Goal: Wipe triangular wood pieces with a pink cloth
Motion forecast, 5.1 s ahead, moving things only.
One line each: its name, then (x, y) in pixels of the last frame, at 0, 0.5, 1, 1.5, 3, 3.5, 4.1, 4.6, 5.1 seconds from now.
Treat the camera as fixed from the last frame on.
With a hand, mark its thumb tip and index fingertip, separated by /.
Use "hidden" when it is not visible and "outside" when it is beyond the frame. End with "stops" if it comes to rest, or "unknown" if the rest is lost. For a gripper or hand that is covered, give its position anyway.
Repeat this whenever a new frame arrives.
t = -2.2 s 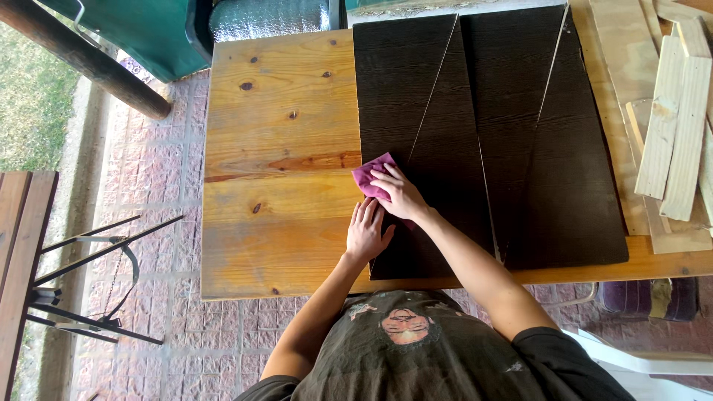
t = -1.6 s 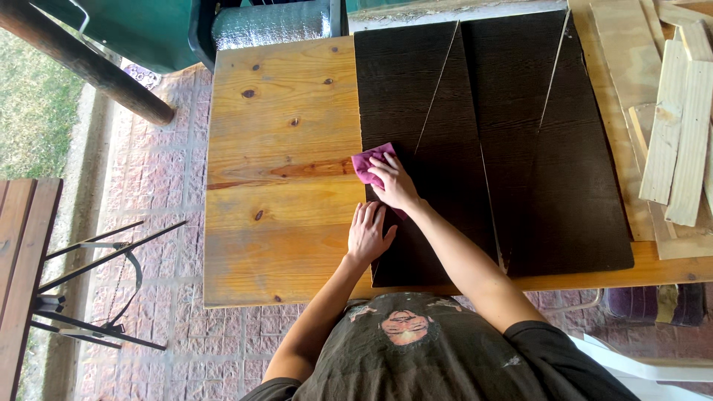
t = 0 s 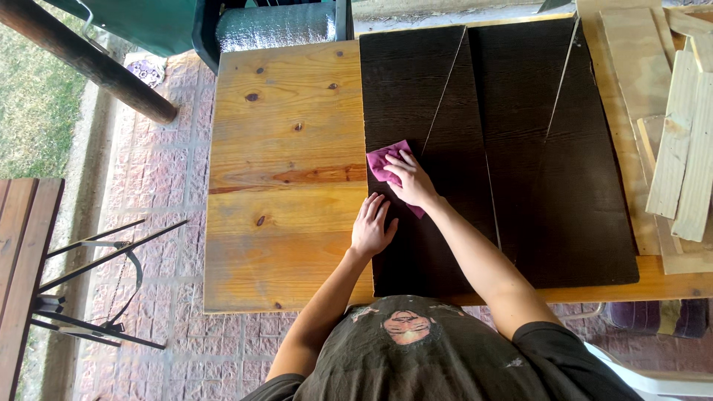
left hand: (398, 218)/(389, 201) (398, 218)/(389, 202) (399, 217)/(390, 201) (398, 218)/(390, 202) (397, 218)/(390, 201) (398, 218)/(389, 202) (402, 208)/(389, 193) (409, 207)/(393, 185) (406, 204)/(394, 186)
right hand: (389, 181)/(384, 168) (393, 194)/(387, 182) (388, 180)/(383, 166) (399, 192)/(393, 179) (388, 191)/(381, 178) (398, 180)/(394, 166) (401, 186)/(397, 172) (393, 171)/(390, 156) (400, 182)/(394, 168)

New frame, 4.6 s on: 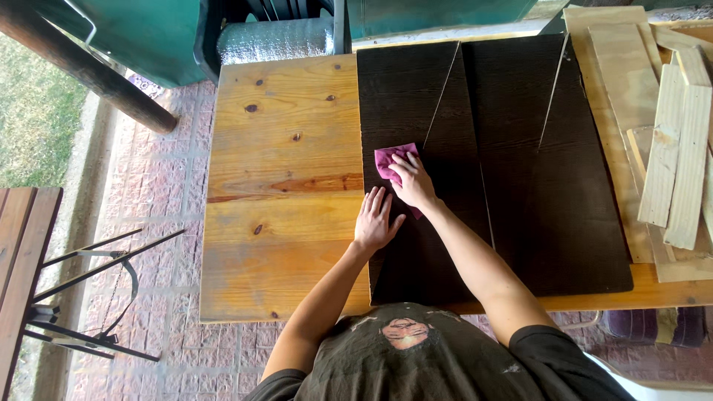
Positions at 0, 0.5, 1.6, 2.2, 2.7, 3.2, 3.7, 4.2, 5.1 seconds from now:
pink cloth: (397, 164) (399, 173) (388, 164) (382, 169) (384, 155) (397, 167) (386, 171) (398, 163) (397, 162)
right hand: (391, 180)/(388, 165) (398, 191)/(392, 177) (387, 182)/(382, 168) (385, 187)/(376, 174) (384, 173)/(377, 160) (399, 184)/(391, 172) (387, 187)/(379, 176) (397, 180)/(391, 167) (397, 179)/(391, 166)

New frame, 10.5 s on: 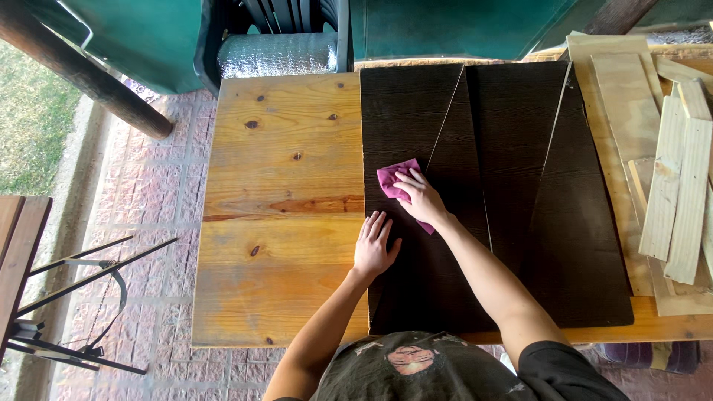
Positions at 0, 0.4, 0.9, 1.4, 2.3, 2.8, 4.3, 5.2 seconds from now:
pink cloth: (400, 182) (390, 189) (396, 180) (393, 194) (391, 193) (392, 182) (405, 172) (399, 179)
left hand: (401, 238)/(391, 220) (402, 238)/(392, 219) (401, 237)/(392, 219) (402, 238)/(392, 219) (401, 238)/(391, 220) (402, 236)/(391, 219) (405, 214)/(397, 198) (406, 215)/(399, 198)
right hand: (399, 199)/(393, 186) (391, 207)/(383, 194) (395, 198)/(390, 184) (395, 213)/(387, 199) (393, 211)/(386, 199) (392, 197)/(387, 185) (401, 186)/(397, 172) (398, 192)/(393, 182)

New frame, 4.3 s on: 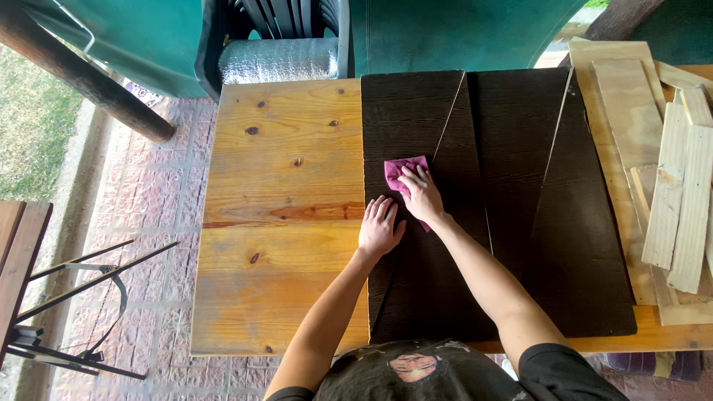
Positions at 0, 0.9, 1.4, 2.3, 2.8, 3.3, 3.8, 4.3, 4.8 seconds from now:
pink cloth: (405, 177) (399, 185) (404, 177) (395, 179) (404, 172) (386, 179) (382, 170) (395, 174) (386, 168)
right hand: (402, 191)/(398, 177) (399, 198)/(393, 187) (400, 192)/(396, 179) (397, 196)/(389, 183) (402, 186)/(395, 172) (393, 197)/(380, 184) (385, 187)/(374, 173) (401, 191)/(390, 180) (388, 187)/(378, 173)

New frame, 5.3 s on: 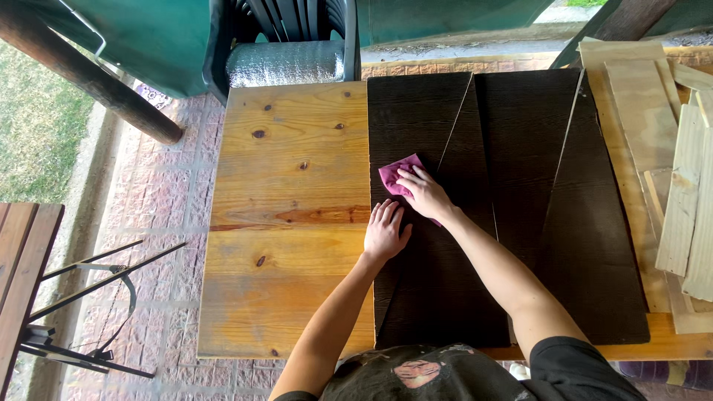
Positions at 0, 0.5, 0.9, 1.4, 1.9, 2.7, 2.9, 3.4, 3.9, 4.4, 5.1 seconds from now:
pink cloth: (402, 177) (403, 180) (386, 173) (405, 170) (394, 181) (402, 182) (411, 178) (408, 166) (415, 166) (406, 171) (400, 164)
right hand: (404, 195)/(396, 182) (404, 198)/(397, 183) (388, 191)/(379, 176) (405, 187)/(398, 173) (396, 199)/(389, 185) (401, 198)/(395, 183) (407, 191)/(402, 178) (402, 180)/(398, 165) (409, 180)/(406, 165) (403, 186)/(397, 171) (396, 179)/(391, 165)

